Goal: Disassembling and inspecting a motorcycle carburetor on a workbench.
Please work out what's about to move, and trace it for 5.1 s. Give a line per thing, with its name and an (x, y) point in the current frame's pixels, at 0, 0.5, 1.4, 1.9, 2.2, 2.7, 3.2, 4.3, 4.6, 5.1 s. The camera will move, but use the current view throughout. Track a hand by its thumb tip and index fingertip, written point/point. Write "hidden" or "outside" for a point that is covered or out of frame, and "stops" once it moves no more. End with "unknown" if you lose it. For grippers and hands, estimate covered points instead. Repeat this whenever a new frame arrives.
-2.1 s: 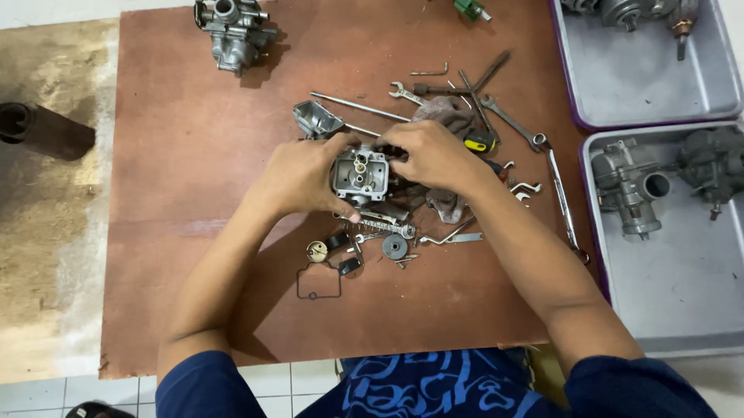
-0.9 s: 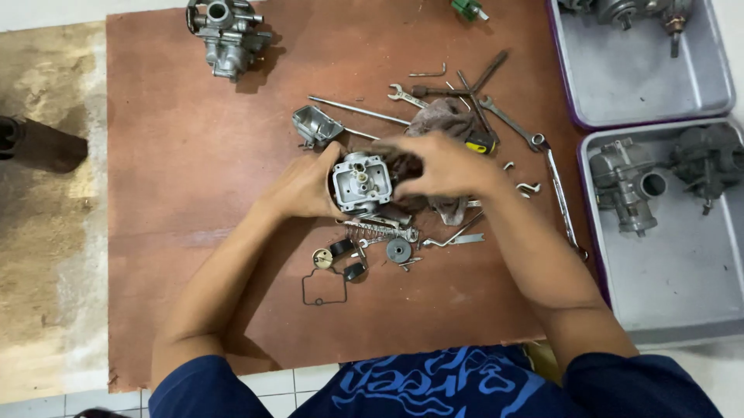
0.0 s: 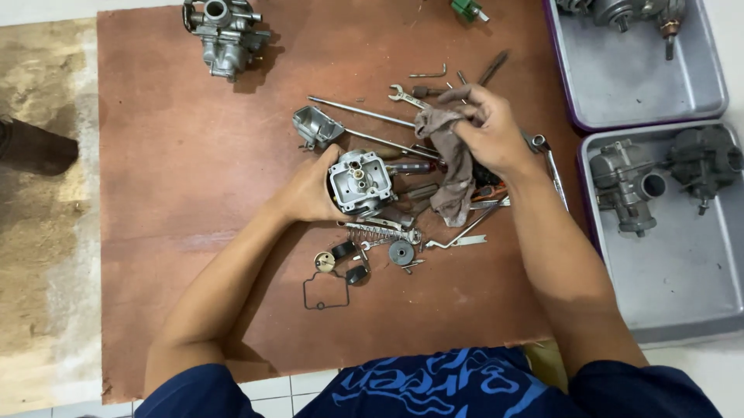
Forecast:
gray-brown rag: (451, 160) (467, 161) (460, 154) (449, 160) (433, 166) (394, 190) (386, 187) (387, 180) (382, 182) (372, 172)
left hand: (358, 219)/(348, 164) (359, 220)/(348, 165) (359, 223)/(348, 169) (361, 223)/(350, 168) (361, 223)/(350, 168) (361, 224)/(351, 168) (363, 224)/(351, 168) (364, 224)/(347, 171) (368, 225)/(347, 174) (372, 214)/(347, 169)
right hand: (453, 131)/(442, 98) (453, 136)/(452, 123) (466, 128)/(479, 123) (465, 130)/(451, 118) (429, 172)/(443, 158) (386, 181)/(387, 171) (390, 179)/(376, 169) (389, 178)/(377, 174) (391, 191)/(400, 183) (394, 185)/(387, 173)

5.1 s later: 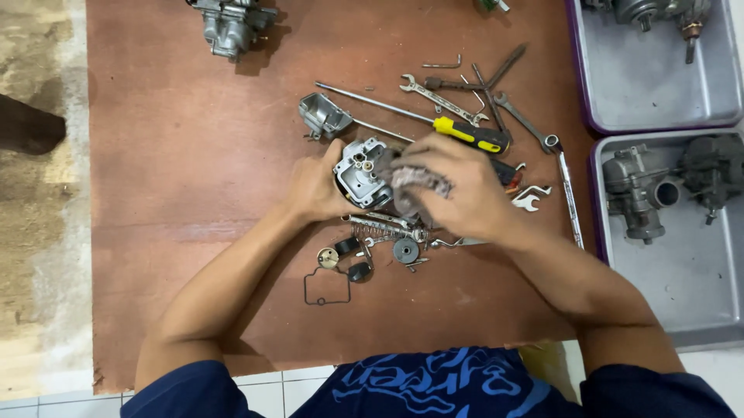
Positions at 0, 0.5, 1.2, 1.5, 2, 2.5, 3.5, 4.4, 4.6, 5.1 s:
open silver carburetor body: (365, 174) (371, 170) (379, 171) (370, 164) (379, 192) (372, 181) (368, 177) (368, 170) (369, 169) (367, 159)
gray-brown rag: (413, 188) (370, 194) (370, 208) (413, 205) (415, 142) (392, 160) (384, 135) (459, 127) (490, 114) (495, 117)
left hand: (371, 204)/(348, 157) (373, 204)/(345, 157) (368, 201)/(347, 164) (376, 195)/(345, 153) (362, 196)/(356, 166) (357, 192)/(345, 161) (347, 188)/(352, 124) (354, 182)/(339, 157) (356, 182)/(344, 154) (366, 183)/(344, 145)
right hand: (403, 181)/(396, 167) (383, 190)/(367, 178) (386, 200)/(385, 199) (419, 201)/(416, 187) (387, 116)/(391, 110) (353, 167)/(348, 157) (355, 131)/(344, 116) (460, 81)/(470, 80) (511, 35)/(523, 39) (433, 118)/(431, 102)

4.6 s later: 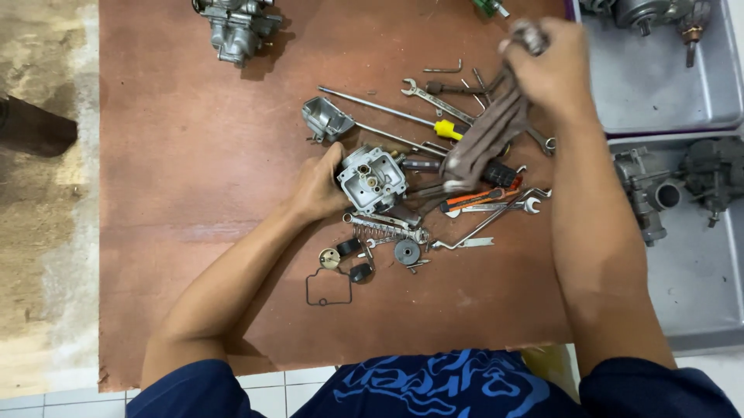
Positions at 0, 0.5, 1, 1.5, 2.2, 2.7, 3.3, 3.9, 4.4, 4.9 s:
open silver carburetor body: (372, 180) (370, 171) (370, 165) (370, 163) (372, 164) (373, 165) (373, 161) stops
small silver wrench: (382, 219) (382, 219) (382, 219) (382, 219) (409, 205) (414, 136) (397, 120) (379, 119) (414, 68) (426, 82)
right hand: (509, 48)/(522, 51) (433, 131)/(431, 115) (435, 183)/(439, 172) (404, 223)/(405, 219) (430, 212)/(421, 208) (438, 128)/(429, 130) (404, 113)/(398, 117) (379, 117)/(361, 114) (420, 80)/(410, 70) (448, 114)/(420, 72)

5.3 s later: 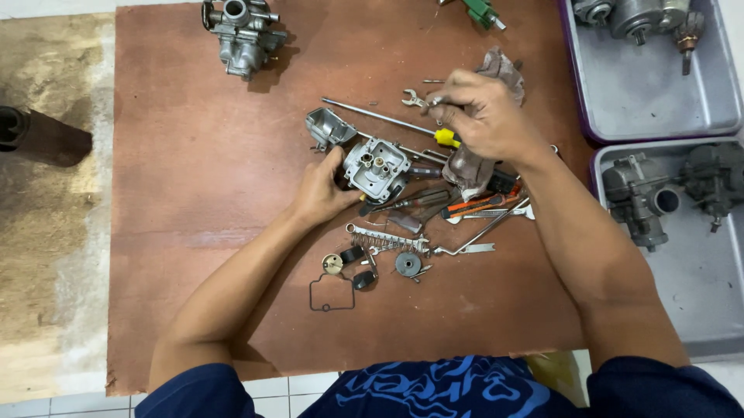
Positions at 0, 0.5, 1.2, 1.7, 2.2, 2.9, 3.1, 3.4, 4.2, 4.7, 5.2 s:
small silver wrench: (439, 102) (406, 140) (394, 139) (390, 142) (412, 164) (413, 114) (405, 103) (385, 110) (367, 123) stops
right hand: (432, 110)/(425, 109) (412, 146)/(402, 140) (401, 150)/(391, 151) (399, 155)/(379, 155) (422, 171)/(404, 159) (418, 135)/(414, 114) (403, 108)/(403, 90) (384, 116)/(383, 99) (359, 127)/(361, 109) (360, 125)/(359, 108) (361, 127)/(355, 92)

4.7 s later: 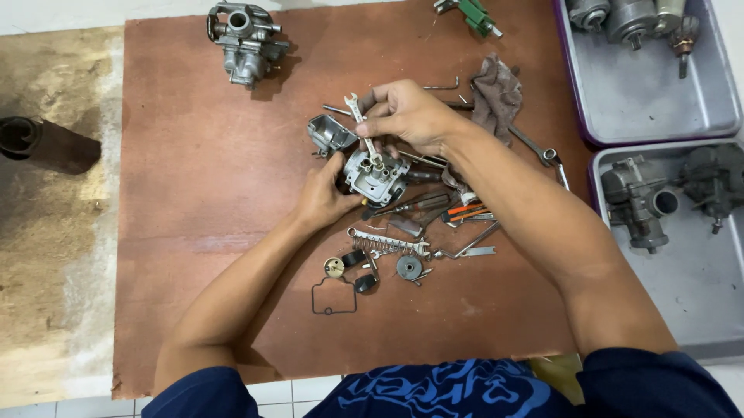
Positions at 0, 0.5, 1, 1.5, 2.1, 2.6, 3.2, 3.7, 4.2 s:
small silver wrench: (364, 130) (365, 131) (396, 133) (384, 134) (390, 136) (389, 139) (387, 143) (392, 149) (393, 151)
right hand: (359, 132)/(359, 116) (360, 135)/(355, 101) (402, 117)/(402, 96) (386, 116)/(384, 103) (389, 136)/(384, 107) (392, 144)/(388, 125) (395, 190)/(380, 141) (393, 200)/(391, 134) (403, 198)/(387, 131)

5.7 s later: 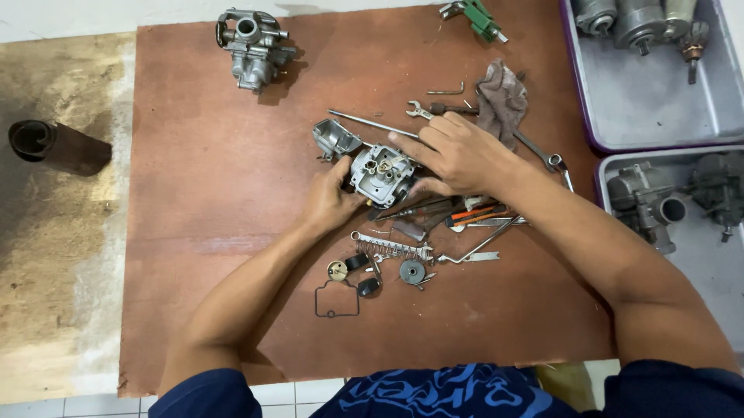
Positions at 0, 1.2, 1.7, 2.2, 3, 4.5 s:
small silver wrench: (402, 154) (409, 155) (413, 154) (410, 144) (428, 153) (427, 159)
left hand: (380, 192)/(360, 174) (377, 190)/(358, 177) (382, 188)/(361, 173) (376, 188)/(360, 172) (370, 188)/(355, 172) (362, 183)/(350, 164)
right hand: (406, 194)/(390, 133) (409, 189)/(396, 139) (416, 157)/(414, 147) (413, 146)/(419, 141) (443, 158)/(445, 156) (432, 186)/(431, 160)

